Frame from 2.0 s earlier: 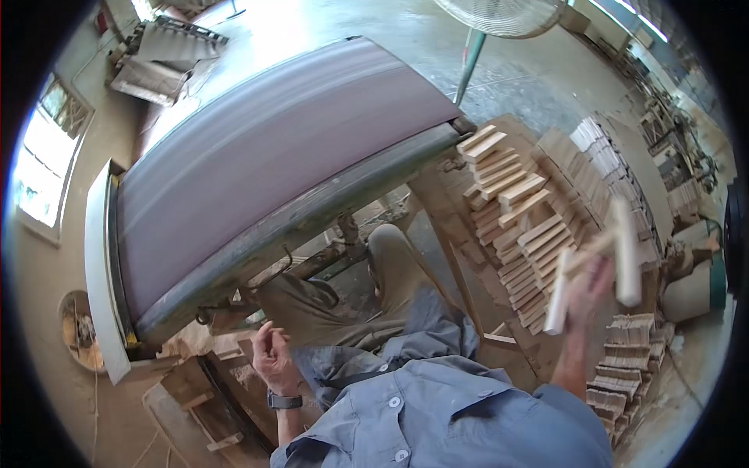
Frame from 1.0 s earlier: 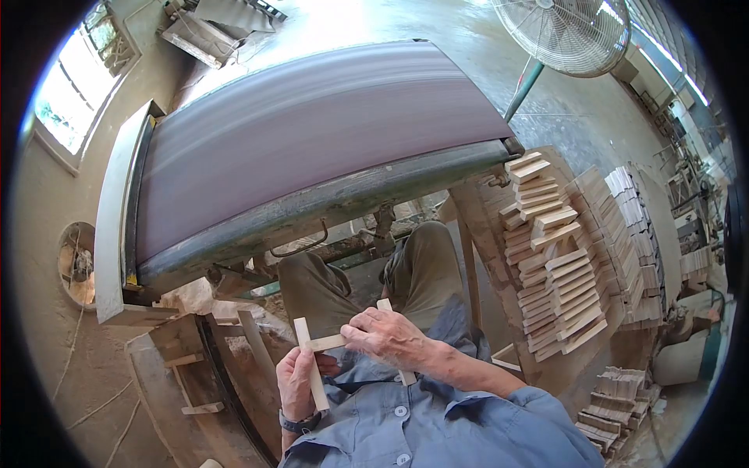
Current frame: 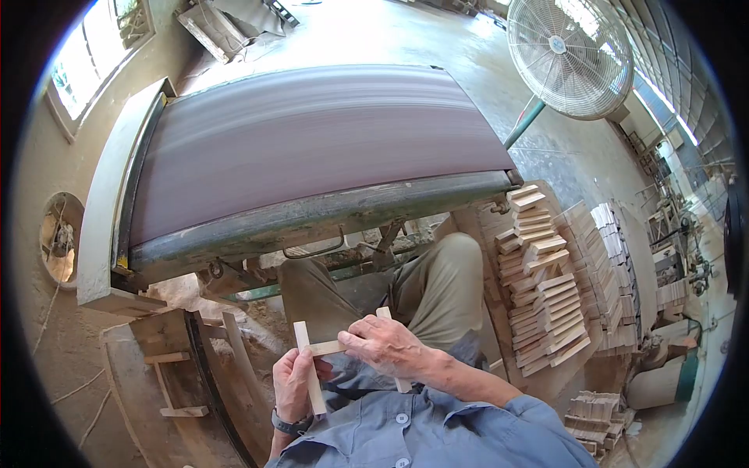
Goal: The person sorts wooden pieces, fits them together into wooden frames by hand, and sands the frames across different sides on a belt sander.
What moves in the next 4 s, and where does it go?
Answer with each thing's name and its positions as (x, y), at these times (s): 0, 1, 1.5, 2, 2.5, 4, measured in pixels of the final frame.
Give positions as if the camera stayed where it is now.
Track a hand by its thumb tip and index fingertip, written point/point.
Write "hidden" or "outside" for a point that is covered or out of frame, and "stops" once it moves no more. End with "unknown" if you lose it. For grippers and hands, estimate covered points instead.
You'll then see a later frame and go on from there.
H-shaped wooden frame: (346, 345) (253, 159) (285, 142) (339, 125) (338, 127) (360, 134)
left hand: (305, 349)/(319, 352) (232, 163)/(220, 146) (275, 142)/(260, 126) (333, 121)/(320, 105) (332, 126)/(319, 109) (336, 107)/(307, 96)
right hand: (353, 352)/(346, 337) (255, 163)/(251, 160) (288, 138)/(285, 140) (338, 121)/(338, 124) (339, 125)/(338, 127) (375, 128)/(371, 128)

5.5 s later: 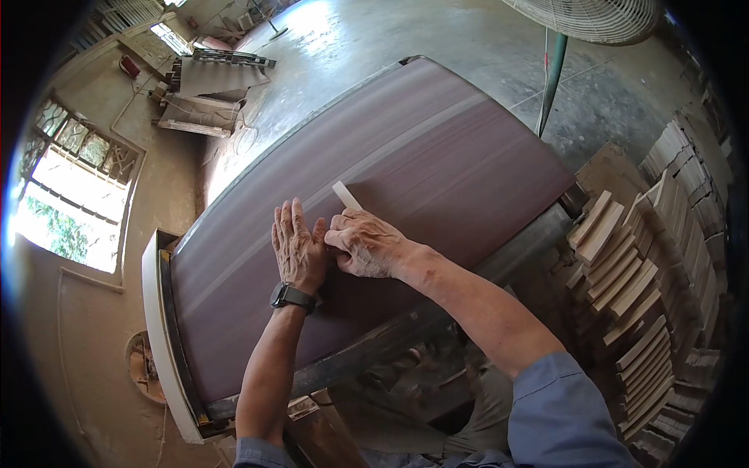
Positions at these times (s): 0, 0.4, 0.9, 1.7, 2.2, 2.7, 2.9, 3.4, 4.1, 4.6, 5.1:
H-shaped wooden frame: (336, 246) (326, 255) (332, 246) (271, 325) (335, 276) (324, 259) (345, 247) (315, 283) (279, 392) (297, 279) (312, 246)
right hand: (341, 255)/(339, 246) (333, 264)/(331, 255) (340, 256)/(338, 247) (286, 337)/(267, 313) (347, 219)/(354, 220) (335, 218)/(342, 217) (362, 202)/(370, 209) (325, 246)/(337, 244) (315, 399)/(314, 386) (312, 254)/(339, 265) (340, 215)/(358, 228)

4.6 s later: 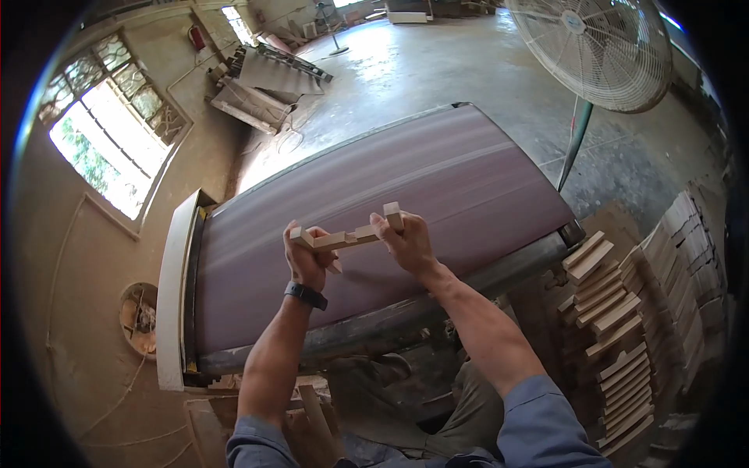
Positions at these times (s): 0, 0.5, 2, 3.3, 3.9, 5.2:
H-shaped wooden frame: (351, 236) (367, 218) (300, 294) (237, 448) (234, 447) hidden
left hand: (292, 218)/(325, 240) (307, 201)/(340, 218) (320, 300)/(302, 273) (236, 443)/(233, 445) (234, 445)/(233, 445) (367, 388)/(375, 376)
right hand: (373, 216)/(387, 234) (398, 197)/(406, 213) (336, 257)/(344, 286) (299, 321)/(308, 318) (310, 327)/(321, 314) (614, 441)/(625, 434)

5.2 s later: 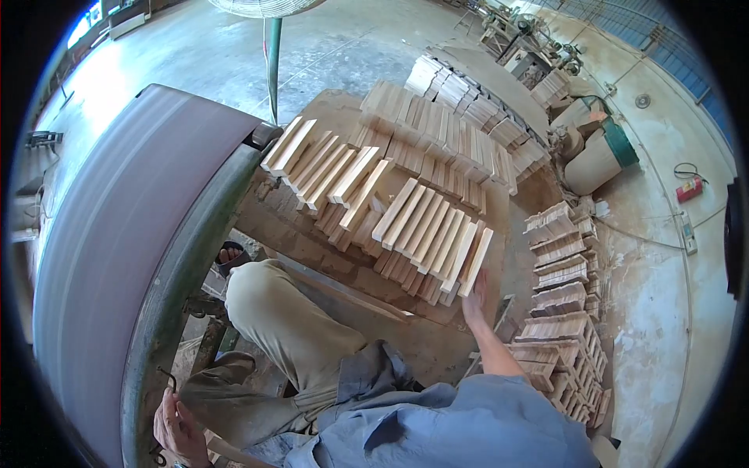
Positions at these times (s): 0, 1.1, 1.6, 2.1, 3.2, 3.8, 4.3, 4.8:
H-shaped wooden frame: (470, 264) (86, 373) (87, 338) (93, 296) (92, 282) (93, 265) (99, 291) (71, 353)
left hand: (176, 404)/(165, 389) (75, 399)/(76, 383) (85, 349)/(73, 337) (90, 307)/(78, 296) (90, 288)/(78, 278) (92, 268)/(81, 260) (95, 296)/(84, 285) unknown
right hand: (470, 273)/(478, 260) (91, 375)/(86, 374) (87, 339)/(87, 342) (89, 299)/(92, 297) (94, 284)/(88, 280) (95, 263)/(88, 260) (98, 288)/(92, 286) (72, 335)/(82, 339)

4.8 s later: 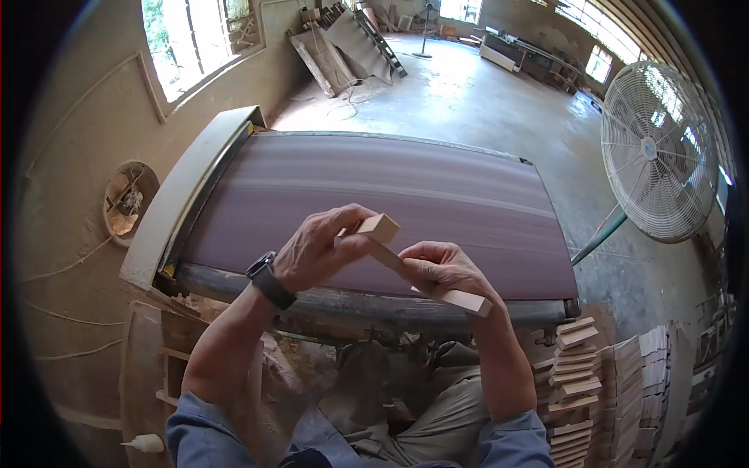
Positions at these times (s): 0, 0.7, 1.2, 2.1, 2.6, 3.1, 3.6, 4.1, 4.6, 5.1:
H-shaped wooden frame: (404, 267) (410, 246) (410, 244) (432, 245) (427, 242) (425, 242) (443, 227) (446, 245) (434, 229) (435, 234)
left hand: (377, 246)/(383, 223) (389, 201)/(377, 208) (405, 216)/(397, 194) (422, 217)/(420, 200) (417, 213)/(414, 196) (415, 212)/(411, 195) (427, 173)/(421, 180) (427, 199)/(417, 216) (405, 185)/(399, 202) (409, 192)/(405, 209)
right hand: (408, 255)/(398, 261) (424, 252)/(421, 242) (420, 248)/(421, 241) (441, 250)/(443, 242) (437, 248)/(438, 239) (436, 246)/(437, 238) (451, 246)/(461, 226) (478, 219)/(476, 234) (458, 210)/(462, 224) (459, 216)/(464, 224)

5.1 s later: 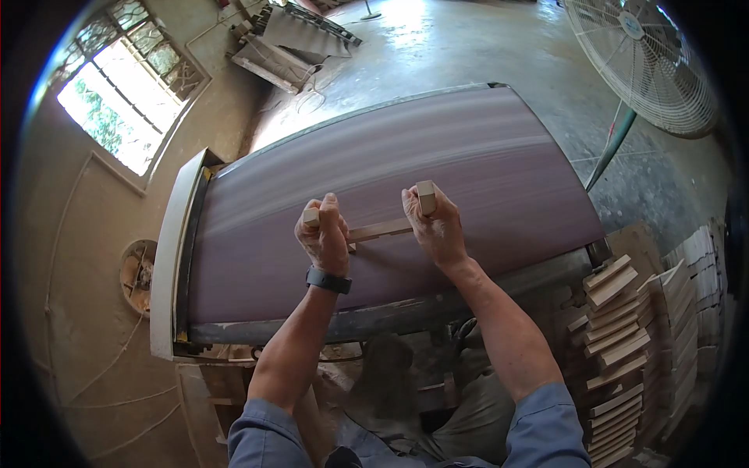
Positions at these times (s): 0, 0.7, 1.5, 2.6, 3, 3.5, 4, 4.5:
H-shaped wooden frame: (380, 229) (311, 311) (375, 228) (368, 231) (295, 294) (227, 351) (197, 374) (207, 423)
left hand: (328, 195)/(331, 217) (269, 236)/(262, 256) (303, 204)/(339, 223) (300, 211)/(332, 236) (228, 323)/(192, 282) (246, 346)/(230, 334) (201, 371)/(195, 367) (208, 421)/(206, 420)
right hand: (406, 195)/(417, 202) (370, 280)/(327, 269) (409, 205)/(419, 230) (397, 212)/(413, 234) (316, 263)/(340, 288) (250, 390)/(253, 359) (281, 384)/(278, 372) (272, 388)/(292, 361)

